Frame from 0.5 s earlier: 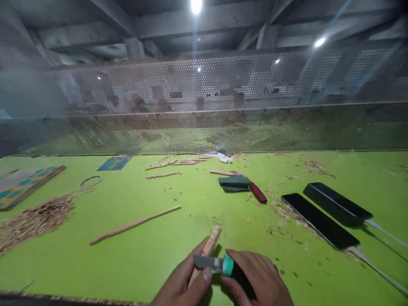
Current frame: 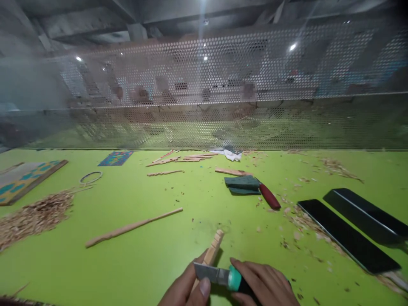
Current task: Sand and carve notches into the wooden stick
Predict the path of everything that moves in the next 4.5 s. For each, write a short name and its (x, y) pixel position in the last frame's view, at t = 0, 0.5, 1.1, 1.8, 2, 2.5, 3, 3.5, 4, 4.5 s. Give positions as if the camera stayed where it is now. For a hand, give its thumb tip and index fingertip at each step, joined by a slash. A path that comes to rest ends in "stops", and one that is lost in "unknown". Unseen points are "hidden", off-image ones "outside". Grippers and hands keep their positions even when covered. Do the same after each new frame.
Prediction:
notched wooden stick: (201, 283) (203, 278) (194, 278) (191, 284) (191, 285) (191, 285) (190, 283) (191, 285) (193, 288) (191, 285)
carving knife with teal and black handle: (241, 280) (252, 275) (247, 272) (244, 272) stops

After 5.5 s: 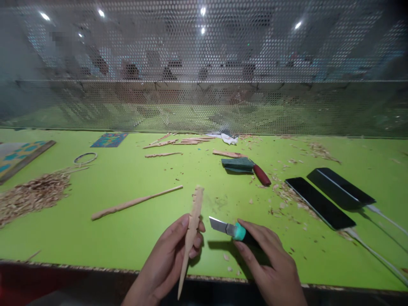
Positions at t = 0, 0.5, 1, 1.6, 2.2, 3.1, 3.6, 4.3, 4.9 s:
notched wooden stick: (190, 239) (191, 242) (197, 245) (198, 243) (198, 243) (196, 242) (198, 245) (191, 245) (187, 246)
left hand: (193, 218)/(201, 226) (193, 223)/(201, 231) (190, 219)/(201, 221) (190, 220)/(199, 214) (196, 222)/(197, 208) (196, 224)/(200, 215) (200, 229)/(203, 221) stops

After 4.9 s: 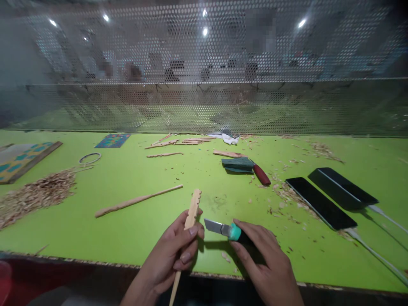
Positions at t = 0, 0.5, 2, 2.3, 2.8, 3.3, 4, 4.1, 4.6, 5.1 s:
notched wooden stick: (185, 242) (188, 245) (192, 260) (192, 260) (189, 257) (186, 256) (191, 253) stops
left hand: (200, 227)/(201, 218) (203, 230)/(208, 219) (205, 226)/(214, 235) (202, 226)/(211, 236) (200, 225)/(205, 227) (197, 220)/(205, 227) (198, 223)/(208, 217) (198, 223)/(209, 218) (200, 223)/(210, 219) (205, 230)/(212, 226)

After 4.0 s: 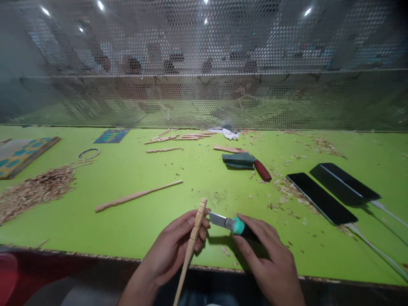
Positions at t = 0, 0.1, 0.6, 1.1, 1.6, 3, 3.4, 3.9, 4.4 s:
notched wooden stick: (191, 247) (191, 247) (191, 248) (192, 248) (192, 249) (187, 245) (186, 247) (183, 256) (181, 261)
left hand: (198, 218)/(208, 212) (198, 218)/(208, 213) (200, 219)/(210, 214) (205, 225)/(212, 221) (207, 227)/(212, 225) (190, 219)/(208, 227) (190, 220)/(210, 228) (190, 217)/(206, 229) (188, 218)/(201, 230)

